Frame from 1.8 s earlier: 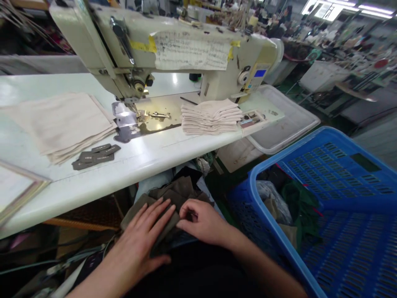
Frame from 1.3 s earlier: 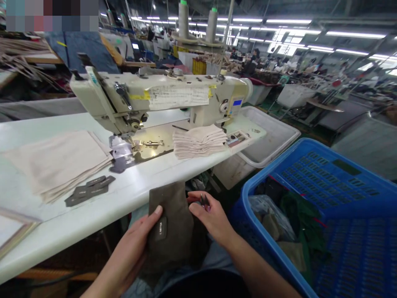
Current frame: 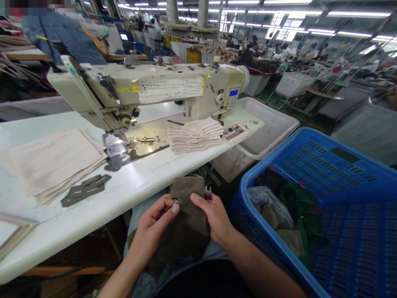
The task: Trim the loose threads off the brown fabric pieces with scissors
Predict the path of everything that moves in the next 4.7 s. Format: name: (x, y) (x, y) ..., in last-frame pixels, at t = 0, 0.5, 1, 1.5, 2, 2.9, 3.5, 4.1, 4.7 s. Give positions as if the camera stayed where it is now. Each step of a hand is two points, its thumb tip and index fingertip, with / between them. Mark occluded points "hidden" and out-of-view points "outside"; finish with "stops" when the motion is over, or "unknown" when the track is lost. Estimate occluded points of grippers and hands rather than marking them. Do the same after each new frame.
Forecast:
small thread snips: (208, 195) (194, 204) (184, 208) (187, 207) (188, 208) (198, 203) (191, 206) stops
brown fabric piece: (188, 214) (180, 214) (178, 212) (180, 211) (181, 212) (182, 215) stops
left hand: (178, 206)/(174, 214) (175, 203)/(174, 210) (176, 206)/(177, 210) (177, 209)/(180, 209) (177, 210)/(179, 212) (178, 207)/(178, 220) (179, 205)/(179, 210) (181, 207)/(182, 210) (179, 208)/(182, 211)
right hand: (190, 196)/(187, 194) (197, 201)/(190, 203) (186, 208)/(184, 211) (189, 204)/(187, 211) (185, 207)/(189, 208) (187, 202)/(187, 206) (185, 207)/(180, 206) (186, 209)/(183, 209) (185, 207)/(184, 210)

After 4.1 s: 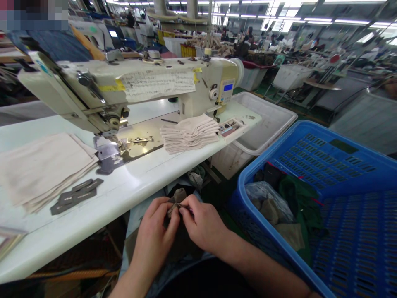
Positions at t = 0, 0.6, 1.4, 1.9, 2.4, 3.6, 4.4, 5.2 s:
small thread snips: (185, 209) (187, 210) (185, 205) (189, 205) (199, 197) (194, 201) (176, 207) (180, 207)
brown fabric piece: (179, 219) (180, 219) (181, 216) (183, 218) (178, 213) (177, 205) (176, 219) (175, 211)
small brown label: (174, 207) (173, 207) (177, 204) (179, 205) (168, 204) (171, 217) (171, 210) (172, 206)
left hand: (177, 208)/(179, 212) (175, 210)/(178, 212) (178, 211)/(180, 213) (179, 214)/(180, 213) (167, 214)/(171, 207) (170, 211)/(167, 225) (173, 209)/(174, 214) (170, 220)/(175, 212)
right hand: (183, 211)/(180, 211) (181, 209)/(181, 212) (184, 202)/(187, 213) (184, 204)/(187, 204) (186, 196)/(187, 202) (181, 201)/(184, 208) (178, 208)/(176, 210) (173, 205)/(177, 217)

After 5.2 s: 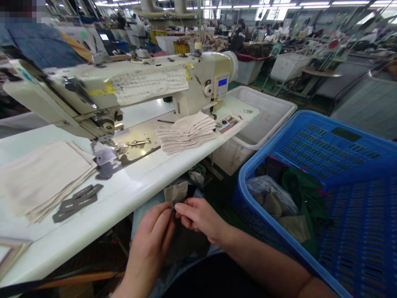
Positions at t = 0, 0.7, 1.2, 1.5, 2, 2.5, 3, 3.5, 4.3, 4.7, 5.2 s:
small thread snips: (180, 207) (207, 191) (205, 191) (334, 204) (218, 212) (193, 194) (191, 199) (193, 201) (191, 196) (199, 201) (231, 179)
brown fabric piece: (177, 211) (189, 201) (183, 195) (284, 168) (282, 212) stops
small brown label: (172, 207) (154, 218) (165, 216) (172, 214) (182, 212) (177, 207) (179, 198) (180, 199) (181, 198) (183, 199) (190, 187)
left hand: (171, 221)/(176, 212) (149, 208)/(152, 223) unknown
right hand: (173, 206)/(178, 217) (192, 186)/(194, 190) (190, 193)/(194, 191) (307, 186)/(297, 179) (202, 210)/(203, 210) (180, 198)/(183, 211) (186, 201)/(183, 196) (187, 203)/(183, 197) (192, 191)/(185, 194) (188, 200)/(188, 197) (215, 180)/(217, 187)

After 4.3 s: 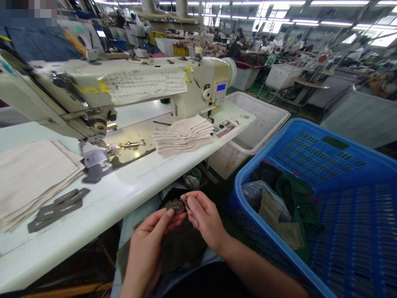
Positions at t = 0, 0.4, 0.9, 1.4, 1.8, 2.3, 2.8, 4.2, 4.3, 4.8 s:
small thread snips: (186, 204) (195, 209) (228, 187) (305, 209) (204, 200) (200, 204) (208, 193) (220, 187) stops
small brown label: (176, 205) (178, 206) (185, 193) (188, 197) (189, 200) (187, 205) (189, 196) (200, 187) stops
left hand: (178, 211)/(176, 211) (183, 212)/(179, 215) (189, 197)/(185, 201) (190, 199)/(190, 196) (194, 204)/(191, 193) (190, 208)/(185, 195) (189, 206)/(182, 196) (203, 200)/(203, 198) (201, 196)/(199, 199) (197, 201)/(194, 209)
right hand: (188, 198)/(181, 201) (183, 208)/(184, 205) (212, 187)/(214, 194) (270, 183)/(269, 188) (196, 198)/(194, 198) (191, 199)/(191, 204) (196, 196)/(196, 202) (205, 186)/(207, 193) (204, 188)/(206, 195) (202, 189)/(204, 197)

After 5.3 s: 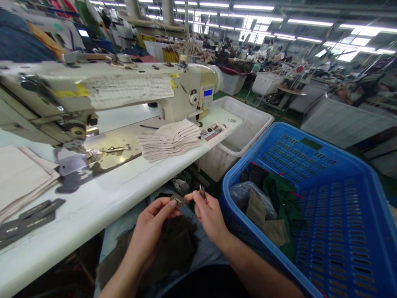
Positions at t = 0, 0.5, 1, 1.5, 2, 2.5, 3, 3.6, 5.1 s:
small thread snips: (202, 192) (190, 210) (180, 230) (185, 217) (192, 211) (186, 205) (195, 199) (191, 200) (186, 194)
small brown label: (178, 199) (56, 212) (48, 212) (38, 211) stops
brown fabric piece with label: hidden (145, 254) (145, 254) (145, 254) (160, 242) (172, 234) (178, 228) (184, 232) (176, 220)
left hand: (178, 201)/(176, 205) (34, 221)/(40, 212) (50, 214)/(46, 196) (162, 259)/(163, 229) (153, 239)/(143, 248) (158, 229)/(161, 217) (161, 221)/(162, 219) (169, 220)/(166, 231) (166, 220)/(163, 208)
right hand: (192, 190)/(184, 202) (175, 210)/(181, 222) (167, 237)/(168, 238) (172, 221)/(175, 225) (172, 225)/(175, 210) (168, 210)/(174, 216) (178, 209)/(177, 200) (172, 220)/(174, 202) (171, 206)/(177, 204)

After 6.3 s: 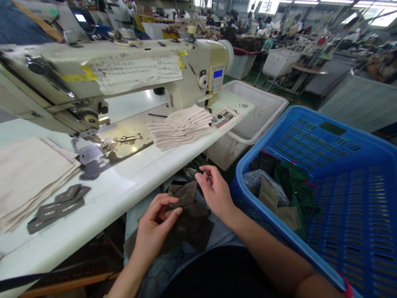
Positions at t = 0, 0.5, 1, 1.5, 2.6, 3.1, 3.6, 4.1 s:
small thread snips: (207, 175) (188, 204) (191, 198) (187, 194) (181, 204) (185, 205) (190, 201) (192, 191)
left hand: (181, 208)/(179, 203) (173, 208)/(176, 197) (175, 205)/(178, 197) (175, 206)/(175, 198) (180, 207)/(185, 197) (185, 209)/(187, 201) (180, 203)/(174, 204) (176, 201)/(173, 208)
right hand: (195, 176)/(198, 171) (180, 202)/(179, 205) (181, 197)/(182, 199) (182, 199)/(180, 195) (184, 202)/(187, 208) (184, 201)/(189, 204) (187, 203)/(181, 203) (180, 197)/(184, 200)

